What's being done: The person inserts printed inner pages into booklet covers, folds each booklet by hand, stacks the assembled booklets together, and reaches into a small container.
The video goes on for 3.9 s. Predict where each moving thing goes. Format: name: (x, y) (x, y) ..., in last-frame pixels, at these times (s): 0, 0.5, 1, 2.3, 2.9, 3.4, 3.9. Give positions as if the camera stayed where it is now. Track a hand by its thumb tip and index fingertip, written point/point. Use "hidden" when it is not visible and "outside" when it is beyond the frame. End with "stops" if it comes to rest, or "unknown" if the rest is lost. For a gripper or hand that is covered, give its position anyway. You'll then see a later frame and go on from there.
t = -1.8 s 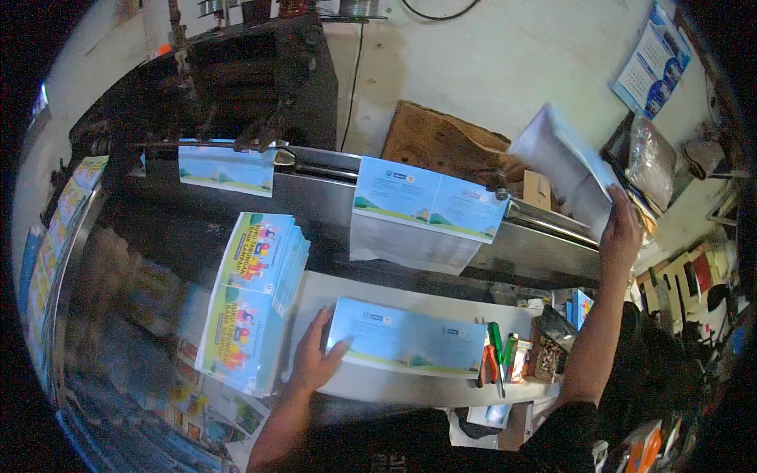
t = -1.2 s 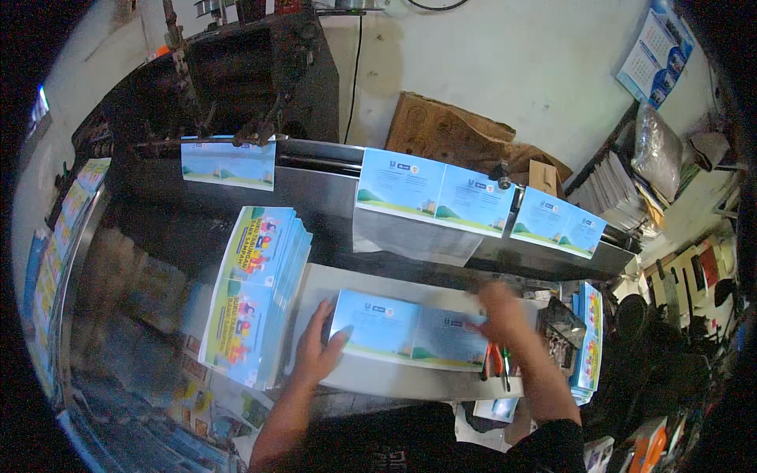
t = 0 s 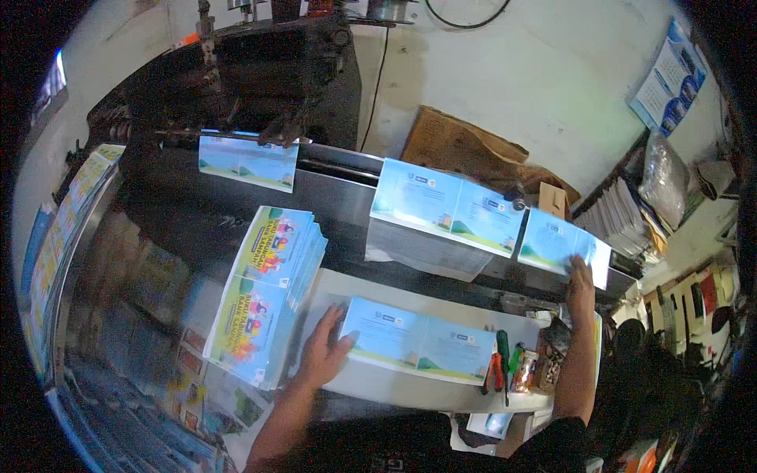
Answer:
blue folded booklet: (565, 246) (255, 163) (255, 163) (255, 163) (255, 163) (255, 163) hidden
blue folded booklet: (419, 341) (414, 342) (522, 238) (460, 211) stops
blue folded booklet: hidden hidden (415, 339) (414, 339) (564, 247) (241, 163) (241, 163)
blue folded booklet: hidden hidden hidden hidden (417, 344) (411, 339) (433, 296)
left hand: (350, 339)/(333, 307) (346, 340)/(332, 306) (324, 339)/(327, 305) (327, 333)/(329, 305) (330, 338)/(330, 308) (348, 338)/(332, 304) (360, 344)/(340, 306)
right hand: (573, 274)/(574, 261) (418, 383)/(422, 347) (578, 244)/(575, 228) (452, 339)/(441, 322) (571, 284)/(571, 268) (429, 372)/(424, 345) (475, 280)/(469, 268)

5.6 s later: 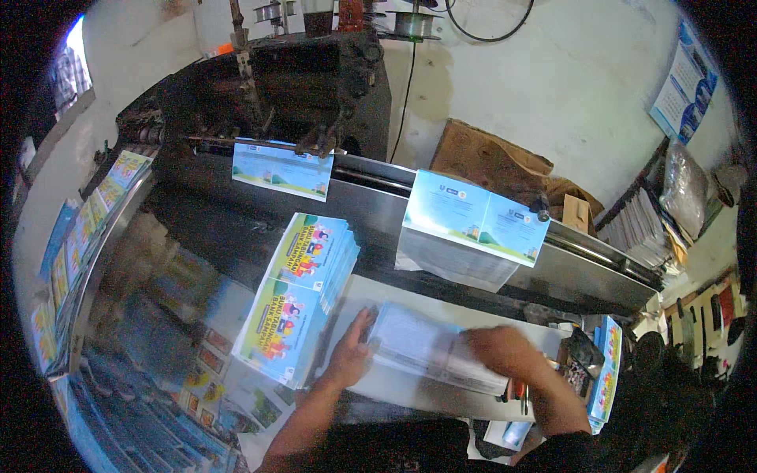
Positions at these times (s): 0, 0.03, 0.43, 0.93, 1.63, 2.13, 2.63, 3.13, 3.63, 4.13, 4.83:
blue folded booklet: (435, 346) (448, 338) (597, 245) (481, 216) (481, 216) (481, 216) (481, 216) (481, 216) (481, 216) hidden hidden
blue folded booklet: hidden hidden (446, 346) (442, 347) (590, 252) (465, 214) stops
blue folded booklet: hidden hidden hidden hidden (443, 345) (436, 346) (556, 238) (490, 222) stops
blue folded booklet: hidden hidden hidden hidden hidden hidden (426, 351) (426, 351) (429, 344) (641, 213) (583, 255)
right hand: (472, 353)/(468, 339) (495, 336)/(490, 324) (611, 273)/(610, 255) (441, 385)/(445, 350) (597, 287)/(597, 272) (444, 384)/(446, 344) (610, 254)/(611, 241) (567, 294)/(568, 281) (452, 371)/(446, 352) (644, 246)/(643, 224) (441, 383)/(444, 346)

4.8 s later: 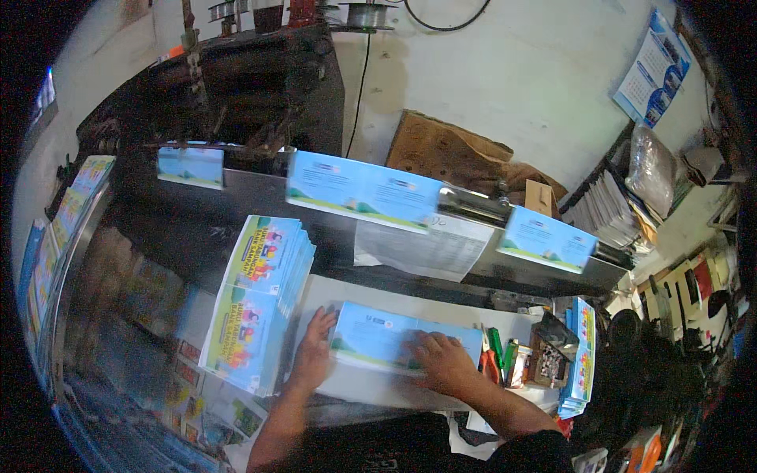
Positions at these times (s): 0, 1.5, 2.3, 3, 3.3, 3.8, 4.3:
blue folded booklet: (406, 341) (233, 171) stops
blue folded booklet: hidden (403, 340) (550, 241) (433, 208) stops
blue folded booklet: hidden hidden (408, 342) (405, 342) (545, 167) (551, 235) (551, 235)
right hand: (411, 379)/(410, 341) (413, 366)/(408, 339) (546, 280)/(548, 265) (419, 354)/(415, 332) (581, 234)/(579, 207) (496, 311)/(498, 287) (413, 363)/(405, 335)

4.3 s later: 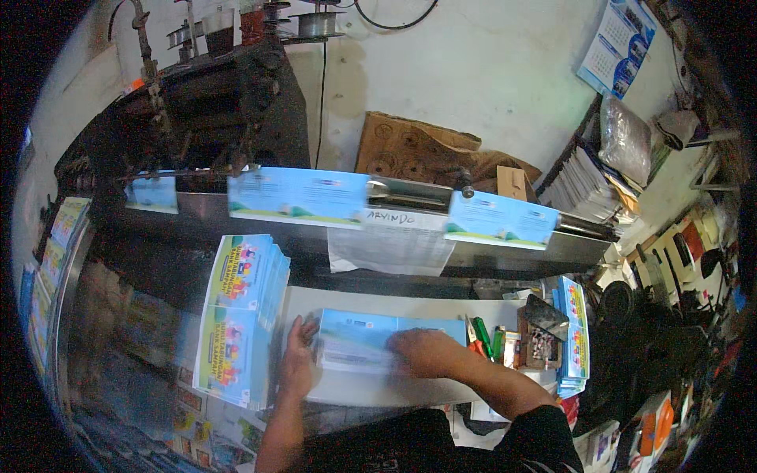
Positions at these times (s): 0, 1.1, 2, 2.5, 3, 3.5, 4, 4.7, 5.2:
blue folded booklet: (390, 343) (211, 209) (211, 209) (211, 209) (211, 209) (211, 209) (211, 209) hidden hidden
blue folded booklet: hidden (381, 335) (526, 183) (388, 220) stops
blue folded booklet: hidden hidden (393, 340) (388, 339) (383, 355) (528, 211) (285, 196) stops
blue folded booklet: hidden hidden hidden hidden hidden (387, 366) (387, 368) (523, 130) (522, 220)
left hand: (303, 352)/(298, 316) (305, 346)/(299, 316) (304, 348)/(297, 316) (298, 350)/(296, 317) (284, 346)/(294, 315) (289, 340)/(291, 315) (286, 347)/(292, 316) (285, 343)/(290, 315) (286, 339)/(288, 317)
right hand: (401, 362)/(389, 335) (400, 375)/(397, 334) (560, 224)/(550, 204) (388, 377)/(388, 332) (423, 372)/(408, 362) (553, 230)/(548, 212) (398, 413)/(388, 380) (566, 193)/(558, 170) (447, 321)/(447, 290)

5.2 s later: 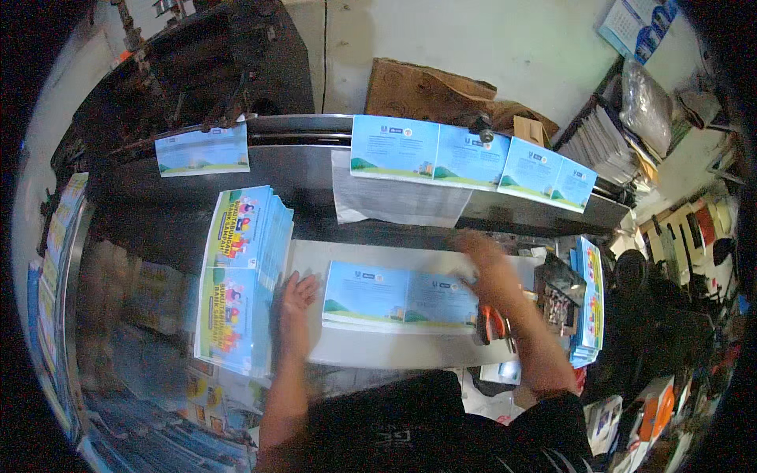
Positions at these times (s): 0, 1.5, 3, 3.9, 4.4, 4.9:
blue folded booklet: (546, 174) (546, 174) (569, 111) (395, 314) (400, 304) (393, 304)
blue folded booklet: (401, 297) (548, 178) (440, 159) stops
left hand: (292, 296)/(295, 272) (308, 297)/(306, 272) (331, 299)/(317, 276) (319, 297)/(331, 290) (334, 303)/(334, 291) (334, 303)/(333, 294)
right hand: (463, 276)/(464, 243) (562, 212)/(559, 197) (647, 178)/(661, 153) (479, 329)/(482, 299) (480, 324)/(483, 298) (467, 303)/(484, 287)

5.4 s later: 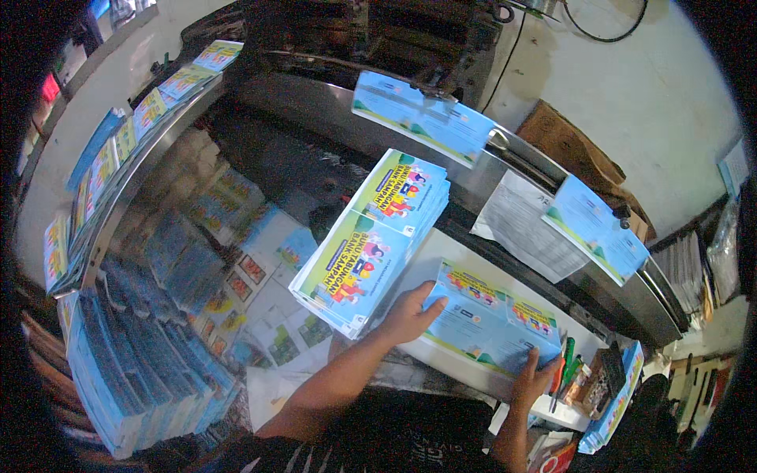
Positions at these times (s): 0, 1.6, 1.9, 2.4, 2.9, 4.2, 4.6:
blue folded booklet: (493, 324) (440, 295) (458, 299) (446, 296) (467, 319) (473, 365) (491, 307)
stack of blue folded booklets: (496, 318) (469, 303) (487, 311) (474, 305) (496, 323) (515, 320) hidden
left hand: (444, 301)/(443, 290) (382, 258)/(386, 250) (395, 264)/(388, 247) (385, 259)/(378, 243) (424, 286)/(421, 273) (420, 316)/(428, 309) (440, 345)/(421, 313)
right hand: (537, 351)/(558, 347) (515, 343)/(539, 339) (518, 342)/(539, 335) (514, 342)/(537, 338) (515, 357)/(549, 351) (498, 401)/(507, 370) (563, 339)/(570, 324)

